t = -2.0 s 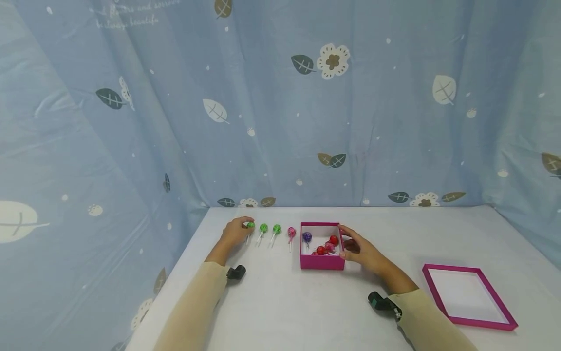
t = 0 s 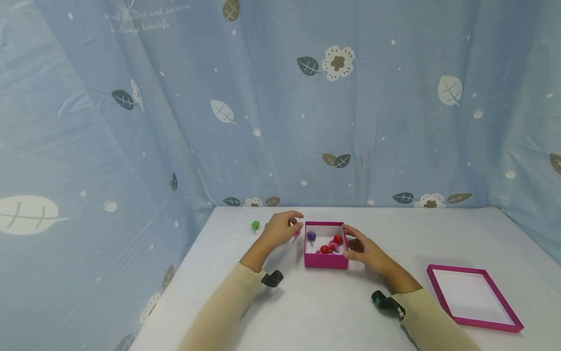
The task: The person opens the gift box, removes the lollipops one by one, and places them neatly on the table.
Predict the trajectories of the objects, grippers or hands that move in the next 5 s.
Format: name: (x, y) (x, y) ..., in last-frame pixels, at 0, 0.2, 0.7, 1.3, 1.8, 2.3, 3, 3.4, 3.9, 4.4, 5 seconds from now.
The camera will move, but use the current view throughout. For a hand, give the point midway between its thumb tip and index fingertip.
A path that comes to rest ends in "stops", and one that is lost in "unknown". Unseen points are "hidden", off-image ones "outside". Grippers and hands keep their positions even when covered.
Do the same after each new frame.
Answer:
pink lollipop: (333, 246) (333, 246) (333, 246) (333, 246) hidden hidden (338, 234) (336, 226) (326, 215) (309, 213) (292, 216)
left hand: (302, 222) (311, 226) (327, 231) (336, 240) (338, 249) (341, 246) (340, 238) (340, 228) (329, 216) (312, 213) (294, 216)

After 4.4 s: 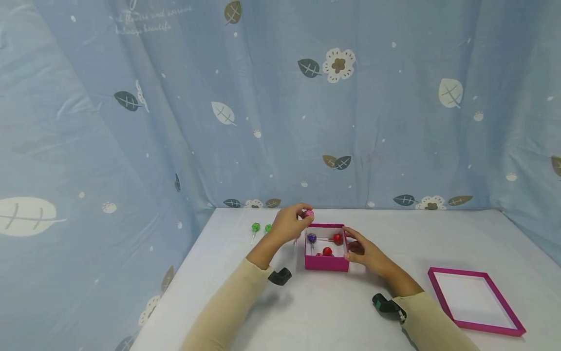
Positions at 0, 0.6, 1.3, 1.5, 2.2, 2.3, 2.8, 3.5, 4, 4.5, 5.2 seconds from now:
pink lollipop: (309, 214) (293, 217) (265, 214) (257, 214) (245, 219) (244, 220) (241, 222) stops
left hand: (312, 215) (294, 217) (265, 214) (257, 214) (244, 218) (243, 219) stops

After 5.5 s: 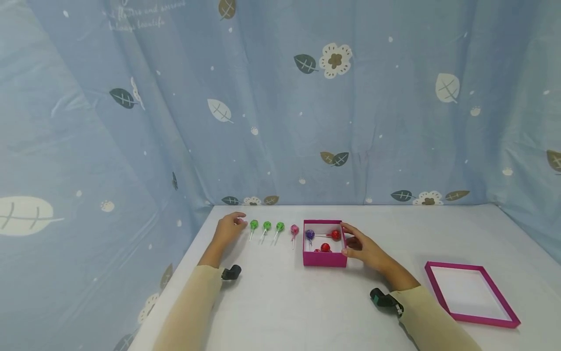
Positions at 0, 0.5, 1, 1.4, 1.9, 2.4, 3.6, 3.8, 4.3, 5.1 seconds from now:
red lollipop: (325, 248) (325, 248) (325, 248) (325, 248) (325, 248) (325, 248) hidden hidden (329, 241) (332, 234)
left hand: (242, 220) (258, 218) (282, 218) (303, 224) (320, 233) (325, 240) (331, 247) (331, 247) (333, 247) (334, 237)

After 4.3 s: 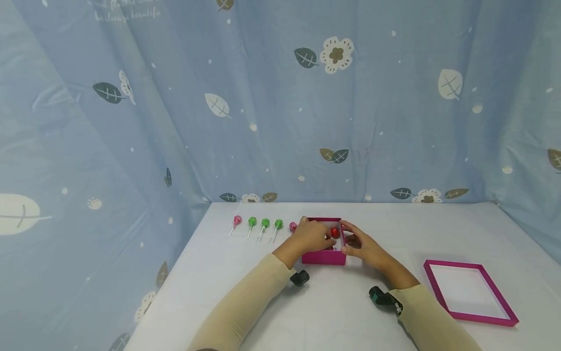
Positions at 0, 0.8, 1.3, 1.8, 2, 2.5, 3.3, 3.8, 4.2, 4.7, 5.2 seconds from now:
red lollipop: (329, 239) (331, 233) (330, 228) (329, 222) (327, 220) (316, 219) (294, 231) (291, 249) (291, 254) (291, 257) (290, 259)
left hand: (332, 245) (334, 235) (330, 229) (330, 224) (328, 221) (317, 220) (295, 232) (291, 252) (292, 258) (291, 260) (290, 254)

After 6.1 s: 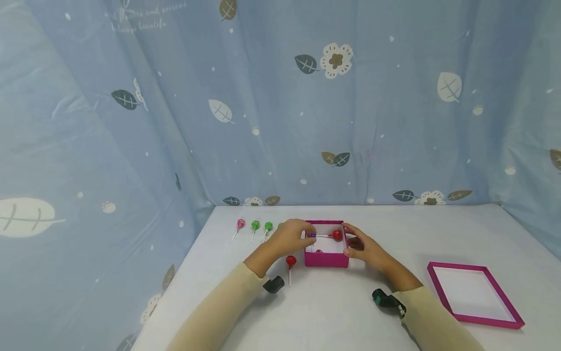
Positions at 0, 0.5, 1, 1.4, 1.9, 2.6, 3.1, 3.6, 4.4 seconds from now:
red lollipop: (319, 252) hidden hidden hidden (324, 248) (323, 246) (324, 241) (330, 233) (329, 228)
left hand: (314, 240) (325, 254) (324, 254) (322, 255) (326, 252) (322, 249) (325, 246) (333, 236) (332, 231)

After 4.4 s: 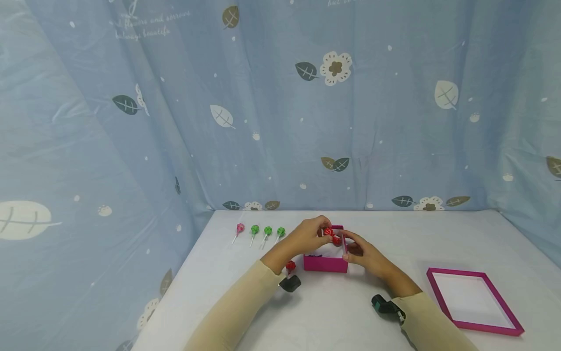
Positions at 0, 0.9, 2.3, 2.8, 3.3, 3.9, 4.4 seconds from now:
red lollipop: (329, 232) (320, 225) (289, 229) (276, 243) (270, 254) (271, 257) (273, 259)
left hand: (331, 235) (324, 224) (291, 229) (279, 247) (274, 256) (272, 264) (275, 265)

